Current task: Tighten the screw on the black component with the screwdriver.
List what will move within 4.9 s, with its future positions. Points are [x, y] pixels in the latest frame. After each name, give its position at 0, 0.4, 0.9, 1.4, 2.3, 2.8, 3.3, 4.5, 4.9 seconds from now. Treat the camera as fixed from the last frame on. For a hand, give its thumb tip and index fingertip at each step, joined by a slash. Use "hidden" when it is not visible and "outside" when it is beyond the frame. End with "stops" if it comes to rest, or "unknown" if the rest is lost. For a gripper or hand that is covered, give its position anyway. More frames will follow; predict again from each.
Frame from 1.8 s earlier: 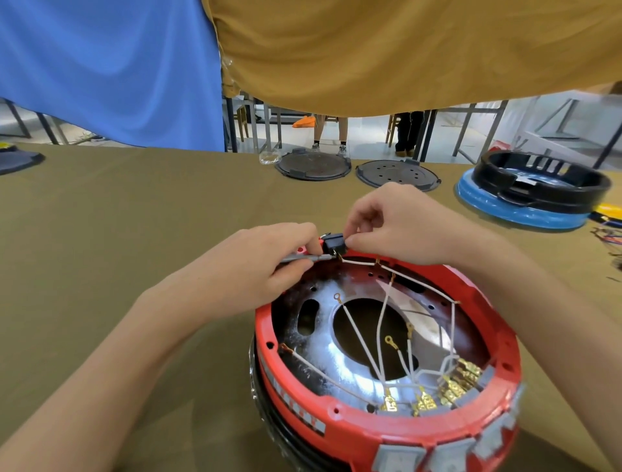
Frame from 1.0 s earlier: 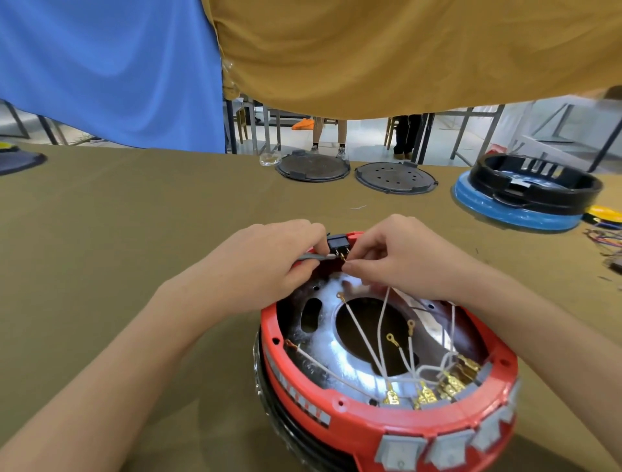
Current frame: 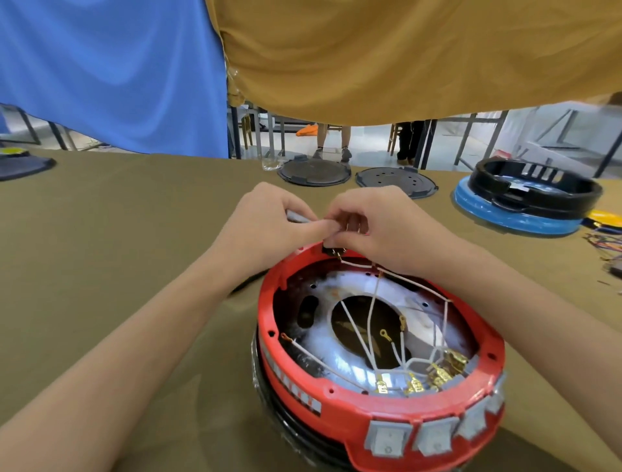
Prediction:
round appliance base with red ring and wires: [379, 348] [383, 345] [362, 347] [362, 348] [364, 349] [362, 350] [363, 350] [352, 344] [354, 344]
small gray screwdriver: [299, 218] [374, 216] [376, 219] [378, 233] [372, 235] [376, 223] [379, 225] [373, 212] [373, 215]
left hand: [344, 223]/[327, 238] [308, 255]/[330, 242] [343, 263]/[334, 245] [345, 263]/[335, 244] [345, 263]/[332, 245] [346, 265]/[337, 245] [346, 265]/[335, 244] [345, 264]/[344, 268] [344, 266]/[346, 264]
right hand: [326, 242]/[329, 234] [355, 236]/[351, 230] [343, 229]/[358, 235] [348, 248]/[356, 248] [342, 248]/[352, 250] [350, 232]/[360, 237] [348, 241]/[353, 243] [349, 223]/[358, 228] [348, 221]/[359, 228]

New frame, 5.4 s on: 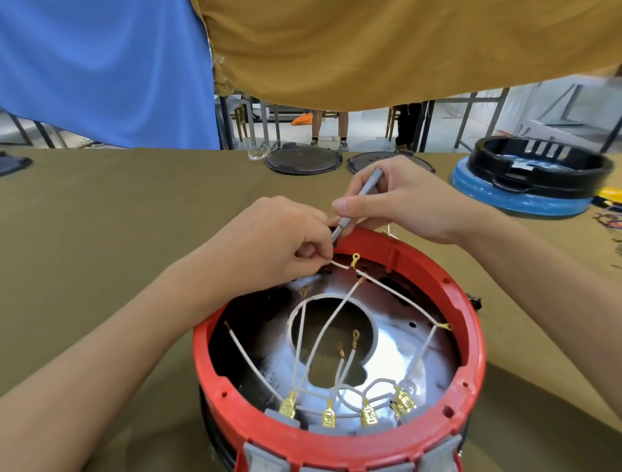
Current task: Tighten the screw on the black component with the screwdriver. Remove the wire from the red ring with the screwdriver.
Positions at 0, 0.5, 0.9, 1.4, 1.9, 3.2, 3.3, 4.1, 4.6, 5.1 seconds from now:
round appliance base with red ring and wires: [338, 350] [338, 350] [338, 350] [338, 350] [338, 346] [325, 340] [331, 345] [345, 346] [354, 357] [337, 376]
small gray screwdriver: [358, 201] [355, 204] [359, 203] [362, 201] [389, 206] [376, 204] [373, 202] [373, 186] [383, 191] [348, 210]
left hand: [320, 256]/[324, 263] [332, 264]/[324, 255] [323, 259]/[323, 266] [324, 255]/[324, 258] [337, 258]/[330, 237] [245, 246]/[258, 230] [252, 246]/[261, 232] [279, 238]/[289, 221] [252, 292]/[258, 262] [252, 276]/[272, 265]
right hand: [335, 208]/[345, 216] [325, 220]/[340, 222] [337, 210]/[346, 217] [337, 206]/[346, 215] [364, 199]/[358, 219] [362, 252]/[367, 230] [360, 246]/[364, 227] [345, 221]/[363, 204] [352, 224]/[369, 207] [334, 243]/[346, 226]

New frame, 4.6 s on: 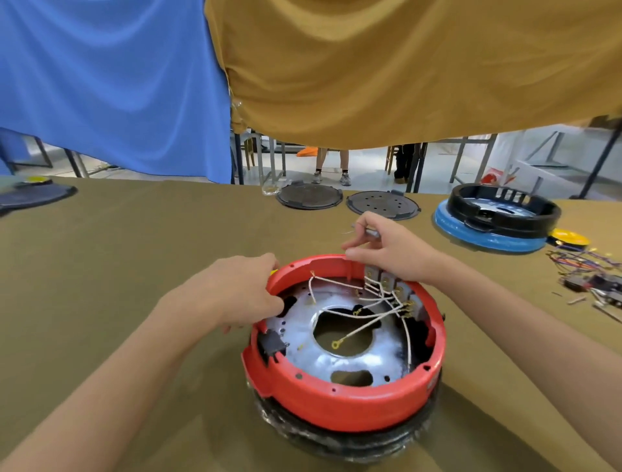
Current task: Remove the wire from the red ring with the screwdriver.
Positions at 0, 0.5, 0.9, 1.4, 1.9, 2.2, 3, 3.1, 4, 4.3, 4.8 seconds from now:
round appliance base with red ring and wires: [345, 350] [332, 365] [326, 358] [332, 351] stops
small gray screwdriver: [369, 232] [343, 244] [324, 237] [329, 238] [325, 245] [325, 239] [321, 241] [323, 238] [319, 238] stops
left hand: [274, 301]/[277, 280] [272, 290]/[286, 284] [292, 276]/[294, 277] [310, 281]/[305, 271] stops
right hand: [346, 254]/[359, 243] [333, 268]/[342, 256] [318, 234]/[302, 236] [316, 224]/[320, 246] [309, 237]/[315, 252] [309, 228]/[315, 248] [306, 232]/[313, 249] [307, 228]/[313, 247] [304, 229]/[309, 246] stops

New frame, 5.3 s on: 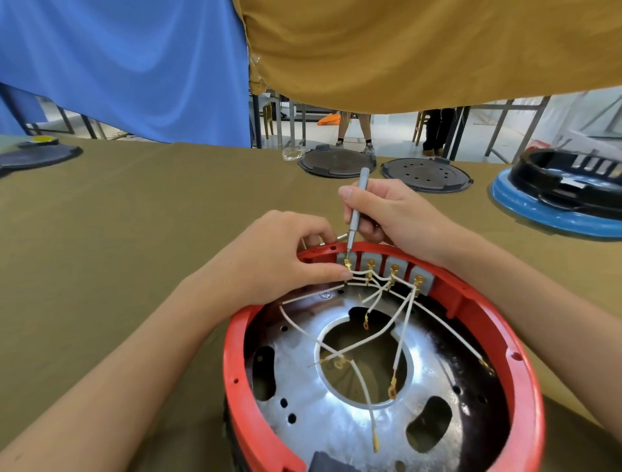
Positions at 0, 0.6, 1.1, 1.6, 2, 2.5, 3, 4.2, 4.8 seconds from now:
round appliance base with red ring and wires: [383, 363] [384, 365] [383, 366] [383, 366] [383, 367] [383, 368] [382, 368] [377, 368] [358, 378]
small gray screwdriver: [357, 210] [352, 213] [360, 209] [363, 207] [359, 209] [350, 225] [359, 209] [391, 221] [381, 221]
left hand: [355, 270]/[338, 255] [357, 271]/[340, 257] [356, 271]/[340, 254] [355, 269]/[341, 254] [355, 271]/[342, 254] [356, 271]/[342, 256] [355, 272]/[340, 254] [352, 286]/[357, 277] [357, 293]/[340, 289]
right hand: [340, 190]/[347, 222] [334, 192]/[344, 224] [342, 189]/[351, 219] [343, 186]/[351, 220] [340, 189]/[351, 218] [328, 202]/[342, 234] [342, 187]/[347, 220] [375, 199]/[376, 223] [364, 201]/[366, 222]

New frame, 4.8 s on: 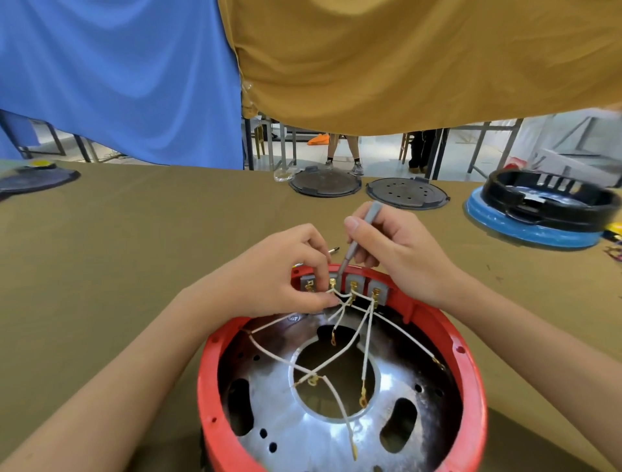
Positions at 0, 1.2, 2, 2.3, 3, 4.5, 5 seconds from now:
small gray screwdriver: [360, 236] [345, 232] [351, 234] [346, 233] [363, 252] [344, 256] [335, 264]
right hand: [344, 219]/[347, 238] [326, 218]/[336, 241] [331, 221]/[339, 245] [325, 219]/[335, 244] [344, 258]/[327, 268] [329, 258]/[328, 267] [326, 258]/[331, 257]

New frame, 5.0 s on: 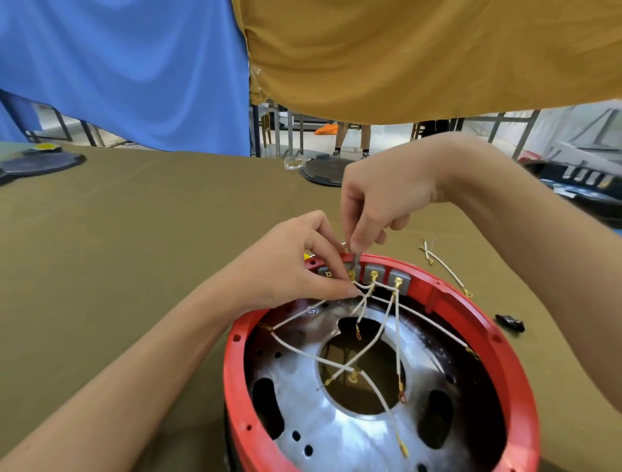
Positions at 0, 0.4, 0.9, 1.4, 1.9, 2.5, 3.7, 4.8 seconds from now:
small gray screwdriver: [357, 256] [360, 254] [358, 254] [381, 231] [386, 229] [360, 218] [365, 220] [376, 224]
right hand: [348, 250]/[353, 248] [354, 253]/[358, 256] [356, 251]/[359, 251] [354, 254]/[365, 244] [358, 251]/[362, 248] [338, 225]/[341, 241] [344, 228]/[346, 242] [354, 235]/[352, 247]

